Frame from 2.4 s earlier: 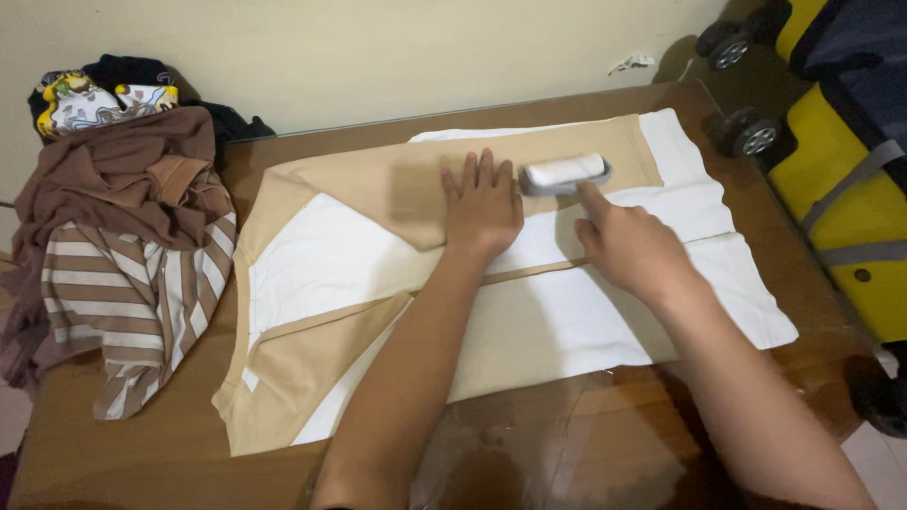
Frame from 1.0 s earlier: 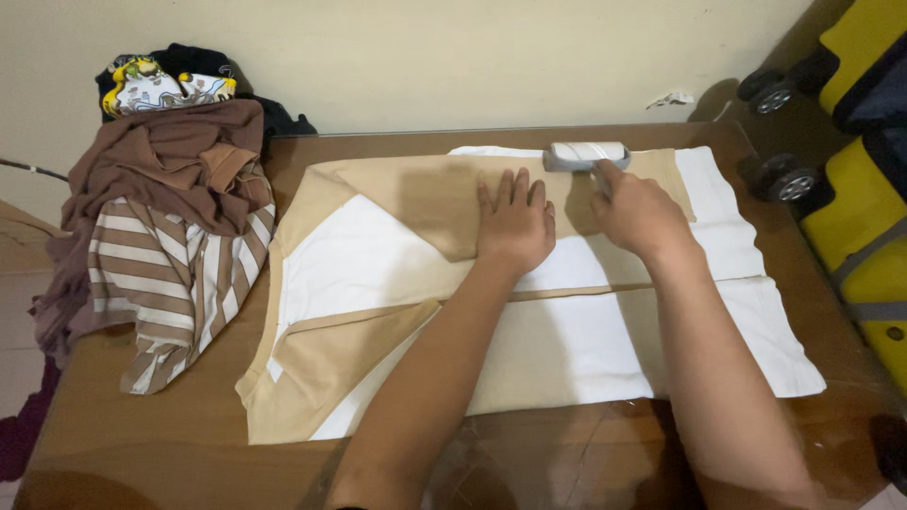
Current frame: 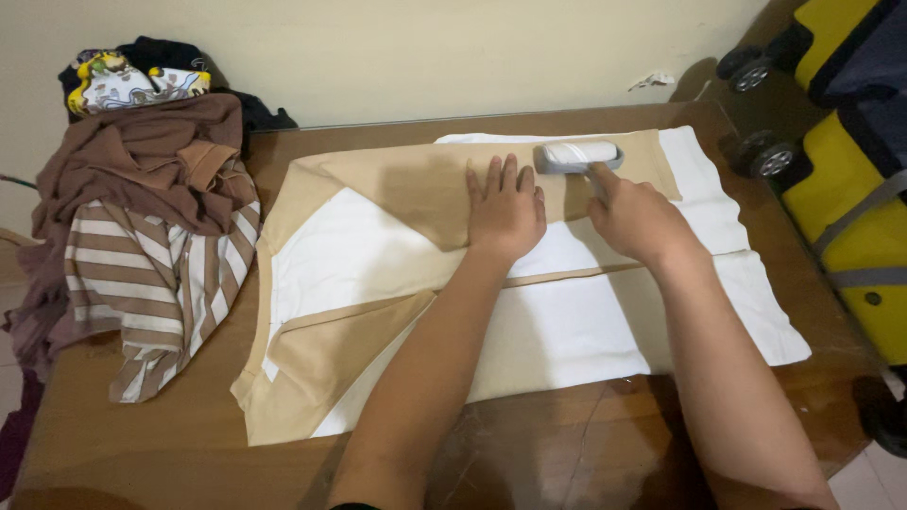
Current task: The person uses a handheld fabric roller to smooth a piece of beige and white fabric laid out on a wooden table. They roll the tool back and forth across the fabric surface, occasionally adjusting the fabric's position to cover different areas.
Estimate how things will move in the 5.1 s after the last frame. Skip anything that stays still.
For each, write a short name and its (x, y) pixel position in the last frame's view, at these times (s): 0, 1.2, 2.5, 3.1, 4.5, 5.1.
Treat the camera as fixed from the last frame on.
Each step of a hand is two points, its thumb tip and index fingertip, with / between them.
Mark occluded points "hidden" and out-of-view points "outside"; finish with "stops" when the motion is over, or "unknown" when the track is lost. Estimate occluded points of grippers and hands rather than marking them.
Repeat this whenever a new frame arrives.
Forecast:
gray-handled lint roller: (580, 159) (596, 206) (552, 200) (534, 153) (539, 176) (548, 200)
left hand: (539, 196)/(526, 168) (518, 188)/(507, 179) (488, 175)/(469, 155) stops
right hand: (597, 205)/(597, 168) (624, 246)/(617, 208) (576, 235)/(571, 205) (550, 197)/(549, 161) (552, 210)/(560, 189) (571, 238)/(568, 212)

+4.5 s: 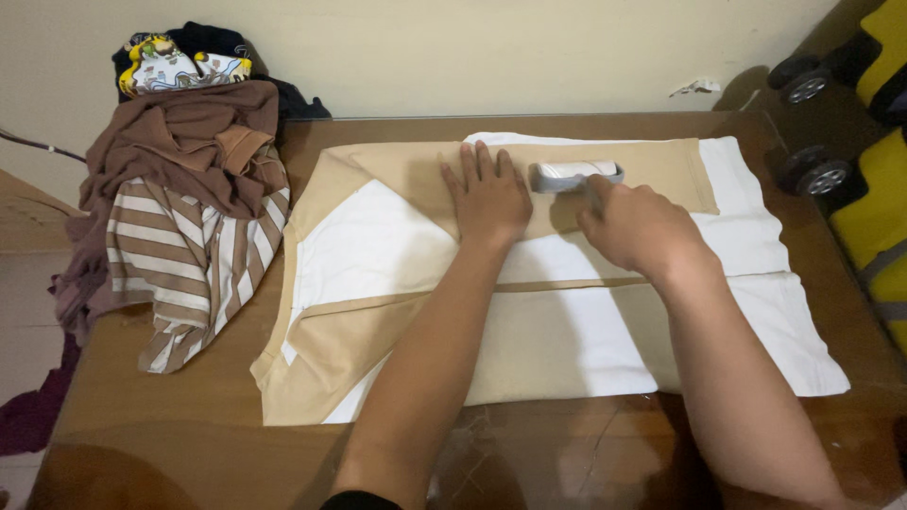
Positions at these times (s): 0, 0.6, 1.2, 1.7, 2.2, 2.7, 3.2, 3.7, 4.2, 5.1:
gray-handled lint roller: (577, 177) (585, 202) (593, 210) (546, 210) (541, 198) (532, 180) (522, 154) (517, 137) (520, 156) (534, 214)
left hand: (519, 175)/(501, 151) (516, 178)/(499, 152) (515, 176)/(499, 151) (481, 196)/(468, 166) (474, 200)/(461, 168) (471, 197)/(461, 168) (469, 196)/(460, 166) (469, 198)/(466, 168) (467, 198)/(463, 170) (456, 200)/(457, 172)
right hand: (589, 213)/(597, 191) (608, 242)/(605, 216) (614, 249)/(608, 223) (563, 250)/(558, 219) (558, 247)/(555, 209) (545, 216)/(546, 199) (539, 187)/(535, 163) (529, 178)/(527, 146) (529, 197)/(531, 177) (557, 246)/(558, 238)

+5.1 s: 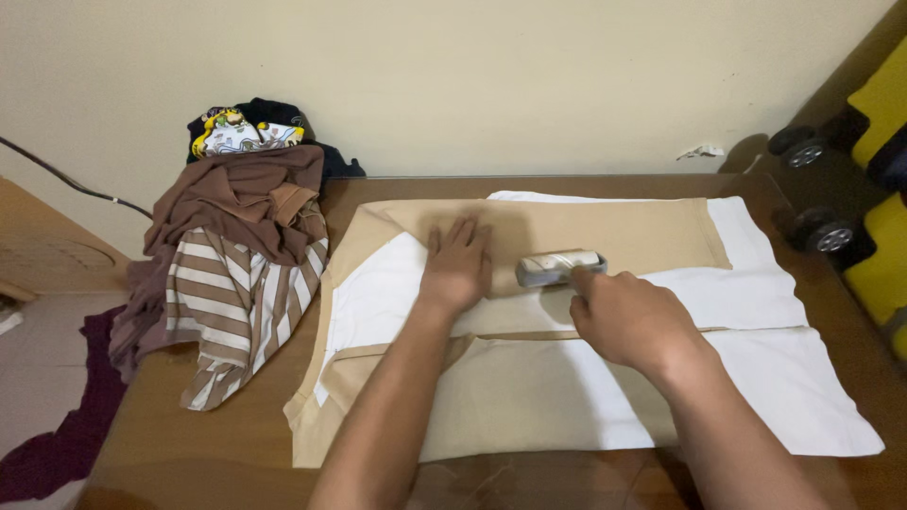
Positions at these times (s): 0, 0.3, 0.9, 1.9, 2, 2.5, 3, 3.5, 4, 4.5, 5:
gray-handled lint roller: (560, 269) (563, 271) (559, 270) (514, 269) (509, 256) (503, 232) (504, 226) (498, 203) (496, 196) (501, 221) (511, 255)
left hand: (485, 254)/(486, 227) (483, 249)/(481, 224) (464, 254)/(461, 215) (452, 240)/(453, 211) (460, 250)/(452, 215) (455, 238)/(446, 208) (458, 237)/(447, 211) (457, 243)/(448, 213) (459, 242)/(447, 211) (457, 252)/(448, 214) (456, 241)/(446, 213)
right hand: (582, 300)/(583, 292) (588, 304)/(583, 287) (585, 304)/(578, 277) (532, 312)/(533, 282) (526, 297)/(525, 265) (519, 277)/(520, 242) (516, 258)/(519, 235) (505, 236)/(508, 212) (502, 241)/(507, 205) (509, 256)/(515, 239) (531, 293)/(531, 272)

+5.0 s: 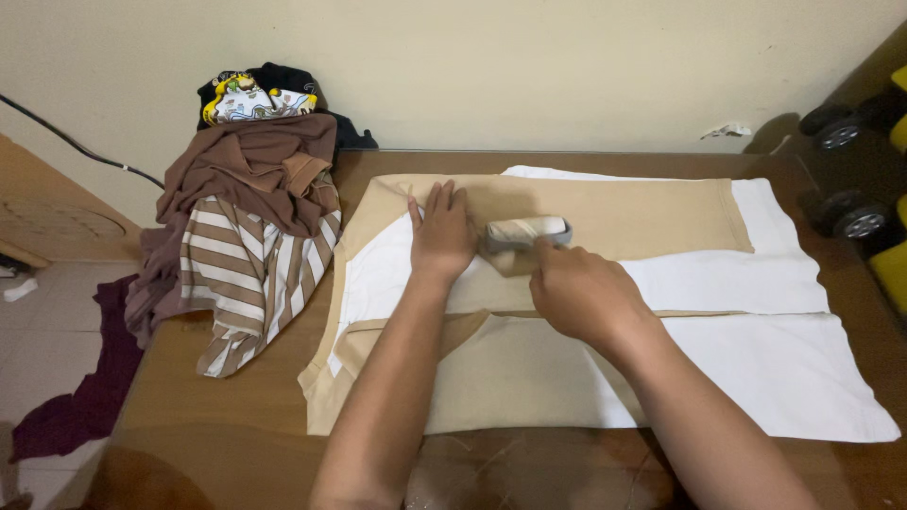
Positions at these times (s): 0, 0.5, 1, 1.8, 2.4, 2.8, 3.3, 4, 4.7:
gray-handled lint roller: (527, 234) (530, 244) (533, 260) (508, 251) (460, 238) (460, 243) (461, 211) (462, 176) (457, 205)
left hand: (469, 219)/(459, 189) (468, 220)/(459, 192) (507, 276)/(488, 256) (499, 306)/(486, 243) (461, 280)/(448, 259) (458, 289)/(451, 269) (467, 257)/(447, 213) (467, 232)/(449, 187) (455, 244)/(444, 216)
right hand: (548, 273)/(547, 251) (547, 286)/(551, 271) (529, 297)/(534, 274) (572, 237)/(566, 220) (502, 278)/(507, 237) (503, 278)/(505, 236) (503, 282)/(498, 243) (502, 283)/(513, 238) (524, 254)/(526, 222)

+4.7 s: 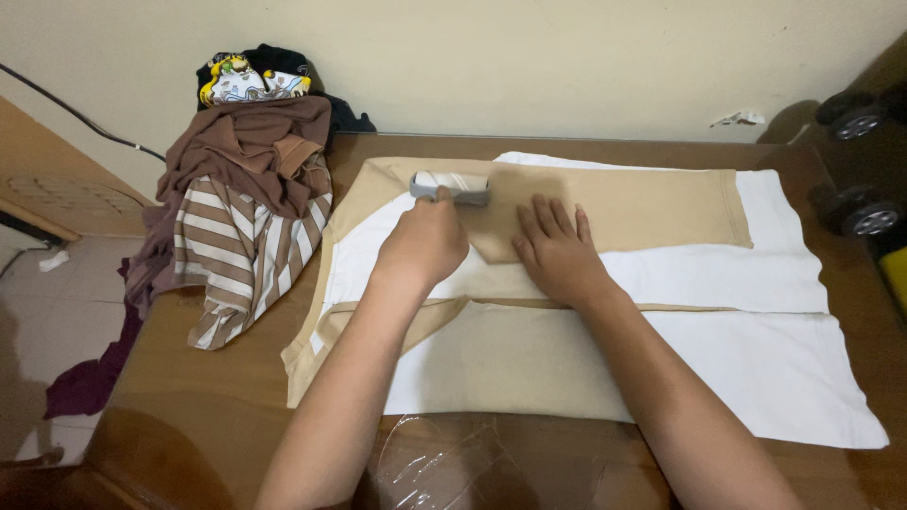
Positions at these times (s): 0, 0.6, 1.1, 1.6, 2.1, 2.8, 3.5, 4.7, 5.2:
gray-handled lint roller: (451, 187) (448, 210) (447, 221) (410, 174) (411, 160) (411, 152) (414, 161) (368, 149) (379, 149)
left hand: (447, 227)/(437, 199) (441, 247)/(437, 224) (425, 246)/(426, 245) (405, 197)/(398, 183) (409, 191)/(400, 167) (416, 183)/(402, 159) (416, 193)/(396, 164) (369, 189)/(354, 154) (385, 179)/(368, 156)
right hand: (519, 240)/(524, 207) (520, 241)/(524, 207) (519, 242)/(524, 206) (496, 255)/(490, 222) stops

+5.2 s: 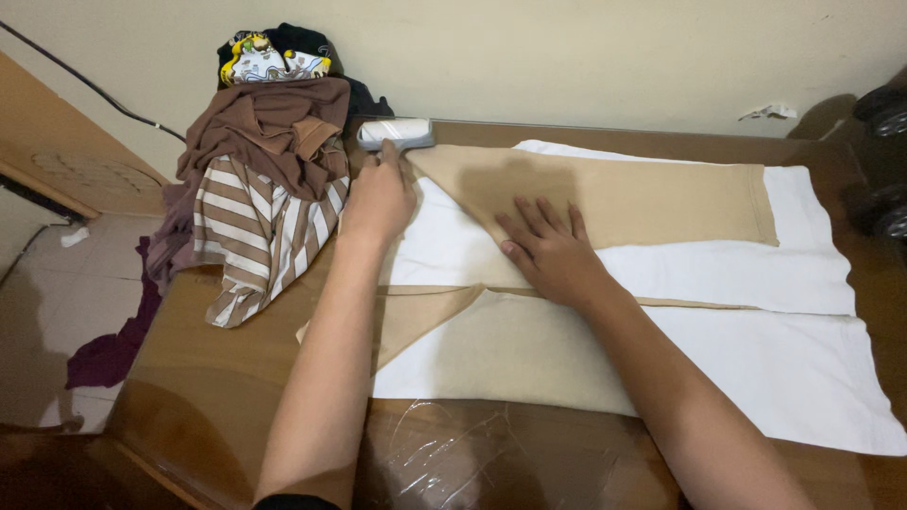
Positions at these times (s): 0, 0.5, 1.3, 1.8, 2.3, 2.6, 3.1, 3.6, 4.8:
gray-handled lint roller: (395, 135) (389, 139) (640, 284) (625, 294) stops
beige and white long-sleeve shirt: (571, 289) (571, 289) (571, 289) (571, 289) (571, 289) (569, 284) (579, 239) (575, 262) (579, 259)
left hand: (400, 165)/(384, 141) (396, 168)/(375, 141) (552, 296)/(576, 263) (554, 328)/(569, 298) (494, 176)/(476, 145) (492, 166)/(468, 157) (488, 120)/(474, 106) (450, 207)/(458, 197) (491, 229)/(507, 221)
right hand: (507, 247)/(502, 216) (507, 247)/(500, 214) (634, 211)/(635, 187) (633, 217)/(631, 185) (688, 183)/(712, 155) (706, 180)/(743, 161) (758, 127)/(786, 116) (775, 248)/(784, 240) (772, 262)/(761, 246)

